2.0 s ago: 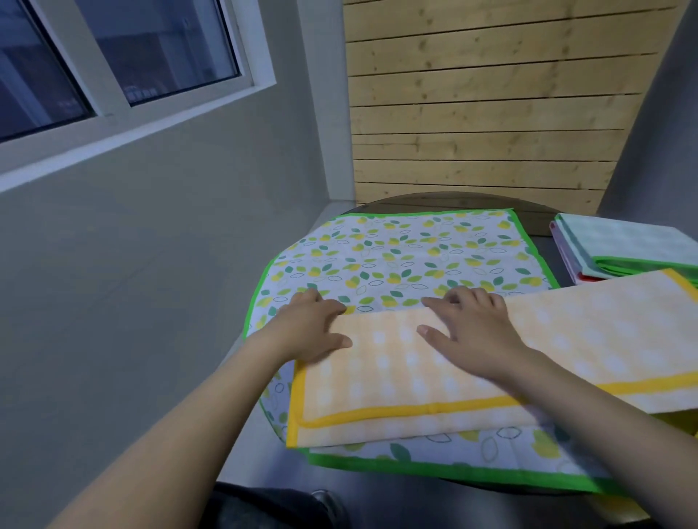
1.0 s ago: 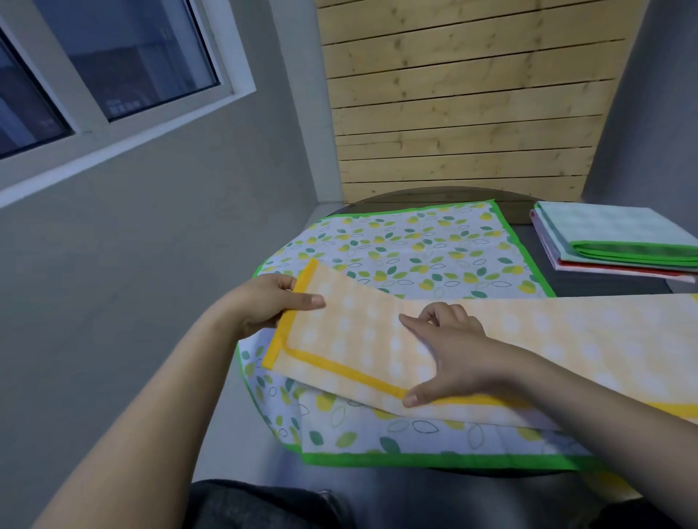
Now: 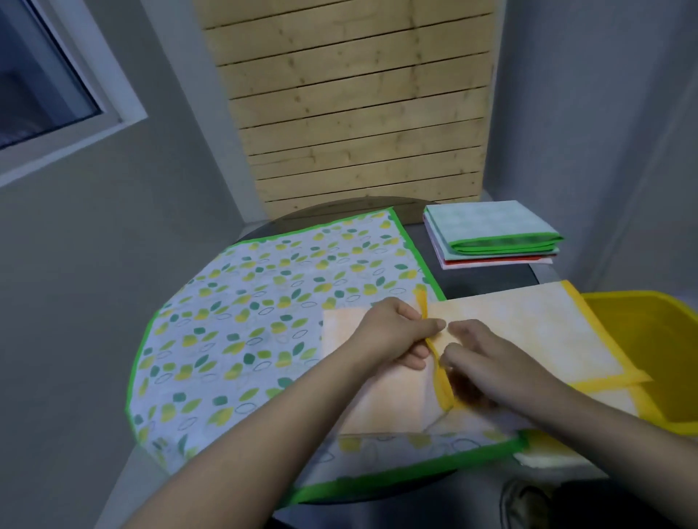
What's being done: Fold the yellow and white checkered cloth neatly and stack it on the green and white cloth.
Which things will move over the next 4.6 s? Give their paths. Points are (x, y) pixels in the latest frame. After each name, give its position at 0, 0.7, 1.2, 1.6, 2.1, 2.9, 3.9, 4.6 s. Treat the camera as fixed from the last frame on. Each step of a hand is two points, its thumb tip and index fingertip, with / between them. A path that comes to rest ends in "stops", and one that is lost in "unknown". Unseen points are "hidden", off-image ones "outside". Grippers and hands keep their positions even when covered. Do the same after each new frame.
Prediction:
yellow and white checkered cloth: (480, 354) (472, 352) (361, 367) (323, 345) (322, 342) (334, 336) (347, 366) (354, 378)
left hand: (445, 319)/(421, 320) (423, 306)/(423, 299) (323, 326)/(313, 323) (284, 342)/(263, 325) (314, 373)/(297, 329) (272, 313)/(264, 309) (264, 315)/(287, 329) (295, 359)/(300, 338)
right hand: (439, 346)/(440, 323) (428, 385)/(432, 376) (352, 397)/(341, 387) (366, 328)/(340, 324) (339, 361)/(334, 316) (367, 299)/(374, 293) (373, 274)/(361, 288) (361, 340)/(355, 317)

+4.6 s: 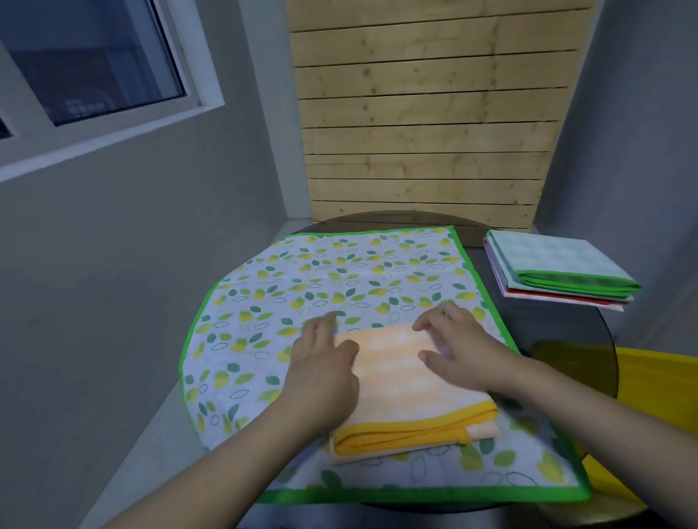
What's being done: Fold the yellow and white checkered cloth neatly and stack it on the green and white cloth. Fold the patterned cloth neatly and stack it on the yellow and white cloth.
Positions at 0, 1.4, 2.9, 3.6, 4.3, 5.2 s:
yellow and white checkered cloth: (404, 387) (429, 303) (548, 249) (561, 236) (564, 251) (564, 251)
left hand: (349, 357)/(353, 337) (367, 292)/(366, 248) (509, 264)/(489, 246) (516, 252)/(504, 239) (429, 397)/(405, 336) (416, 438)/(430, 409)
right hand: (416, 351)/(411, 327) (461, 314)/(466, 274) (579, 268)/(587, 254) (578, 258)/(574, 242) (488, 380)/(460, 348) (430, 430)/(433, 412)

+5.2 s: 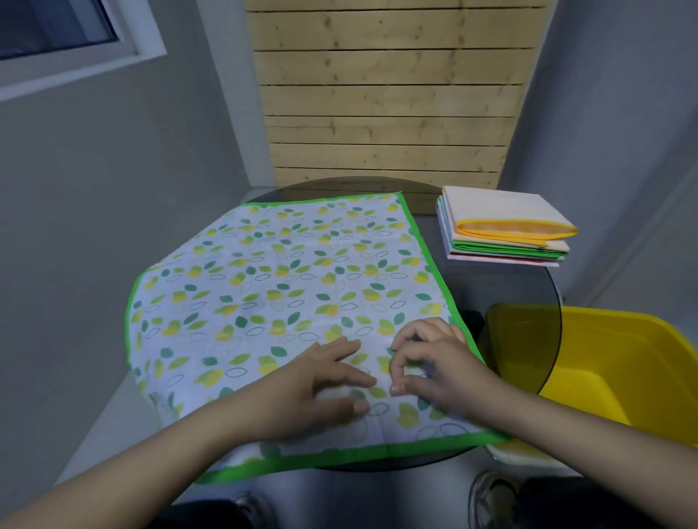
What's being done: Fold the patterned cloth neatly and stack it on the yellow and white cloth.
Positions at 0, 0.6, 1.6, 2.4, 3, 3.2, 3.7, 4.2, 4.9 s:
lemon-patterned cloth with green trim: (300, 300) (300, 300) (316, 263) (314, 253) (313, 267) (309, 260) (301, 261) (317, 287) (315, 290)
left hand: (368, 403)/(384, 375) (337, 467)/(351, 442) (260, 341)/(208, 271) (96, 330)/(92, 331) (114, 291)/(120, 323) (110, 276)/(117, 310) (94, 273)/(113, 292) (169, 284)/(163, 308) (174, 306)/(138, 293)
right hand: (384, 394)/(388, 377) (377, 443)/(376, 416) (363, 242)/(382, 252) (410, 231)/(423, 245) (392, 245)/(406, 254) (380, 228)/(385, 228) (425, 238)/(425, 239) (456, 282)/(446, 255) (448, 273)/(444, 270)

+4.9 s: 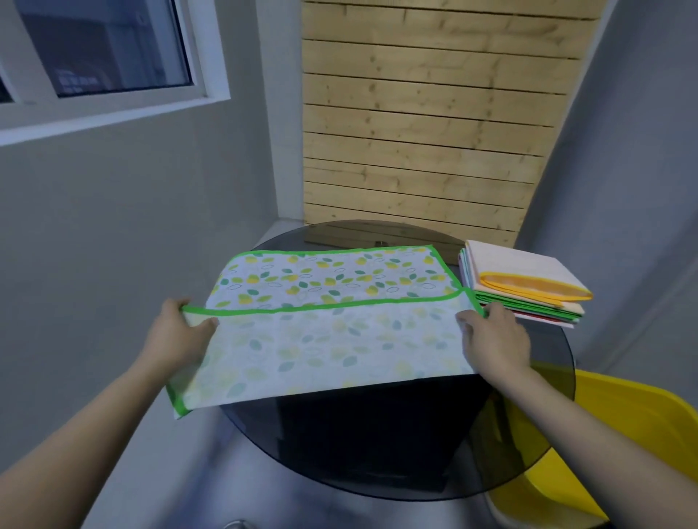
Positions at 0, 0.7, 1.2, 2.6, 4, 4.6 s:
left hand: (217, 318)/(187, 302) (212, 351)/(185, 306) (189, 396)/(174, 412) (167, 390)/(159, 381) (148, 406)/(155, 403) (169, 388)/(151, 372)
right hand: (468, 320)/(464, 317) (335, 341)/(329, 323) (276, 381)/(273, 341) stops

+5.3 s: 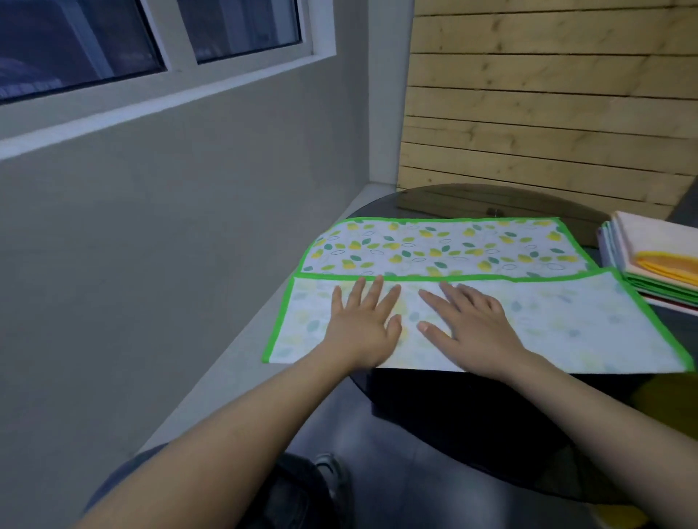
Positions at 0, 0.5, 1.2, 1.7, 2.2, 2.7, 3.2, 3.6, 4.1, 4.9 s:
lemon-patterned cloth with green trim: (447, 286) (448, 292) (440, 304) (504, 334) (535, 323) (538, 320) (579, 335) (554, 362) (557, 366) (565, 365)
left hand: (396, 312)/(396, 280) (407, 270)/(395, 265) (380, 218)/(372, 218) (435, 208)/(419, 208) (468, 209)/(437, 210) (447, 206)/(437, 208) (435, 255)/(434, 256) (403, 341)/(410, 343) (427, 367)/(439, 359) (449, 387)/(442, 375)
right hand: (420, 320)/(418, 286) (495, 268)/(494, 256) (479, 221)/(488, 223) (590, 213)/(603, 220) (649, 226)/(647, 218) (648, 217)/(668, 214) outside (697, 420)/(682, 410) (641, 428)/(625, 413) (661, 426)/(641, 425)

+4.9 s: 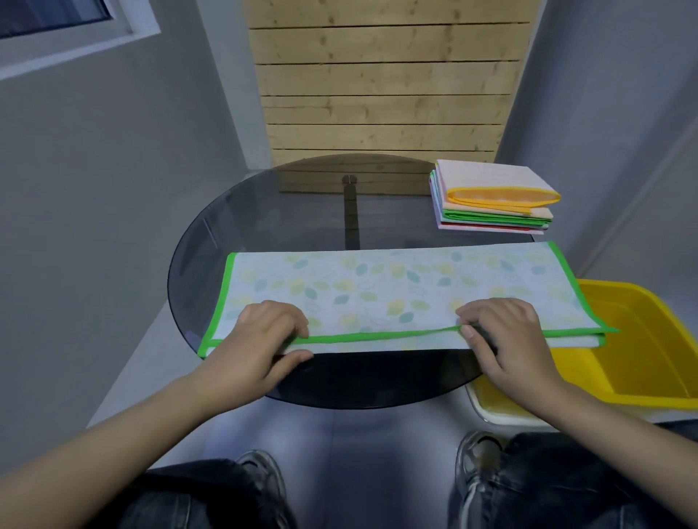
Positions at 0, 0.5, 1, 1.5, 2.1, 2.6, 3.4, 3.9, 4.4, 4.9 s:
lemon-patterned cloth with green trim: (398, 297) (400, 297) (397, 297) (395, 300) (414, 299) (413, 298) (391, 291) (432, 285) (441, 290) (429, 292)
left hand: (308, 347)/(304, 339) (319, 344)/(329, 328) (371, 305)/(370, 293) (382, 286)/(377, 249) (294, 275)/(283, 247) (277, 280)/(265, 254) (230, 229)/(219, 240) (362, 181)/(337, 194) (411, 254)/(412, 253) (398, 246)/(402, 250)
right hand: (468, 322)/(460, 326) (467, 332)/(461, 332) (460, 335)/(448, 331) (430, 297)/(432, 305) (378, 270)/(374, 243) (333, 289)/(332, 255) (307, 345)/(316, 258) (377, 252)/(371, 253) (419, 304)/(437, 284) (420, 287)/(431, 278)

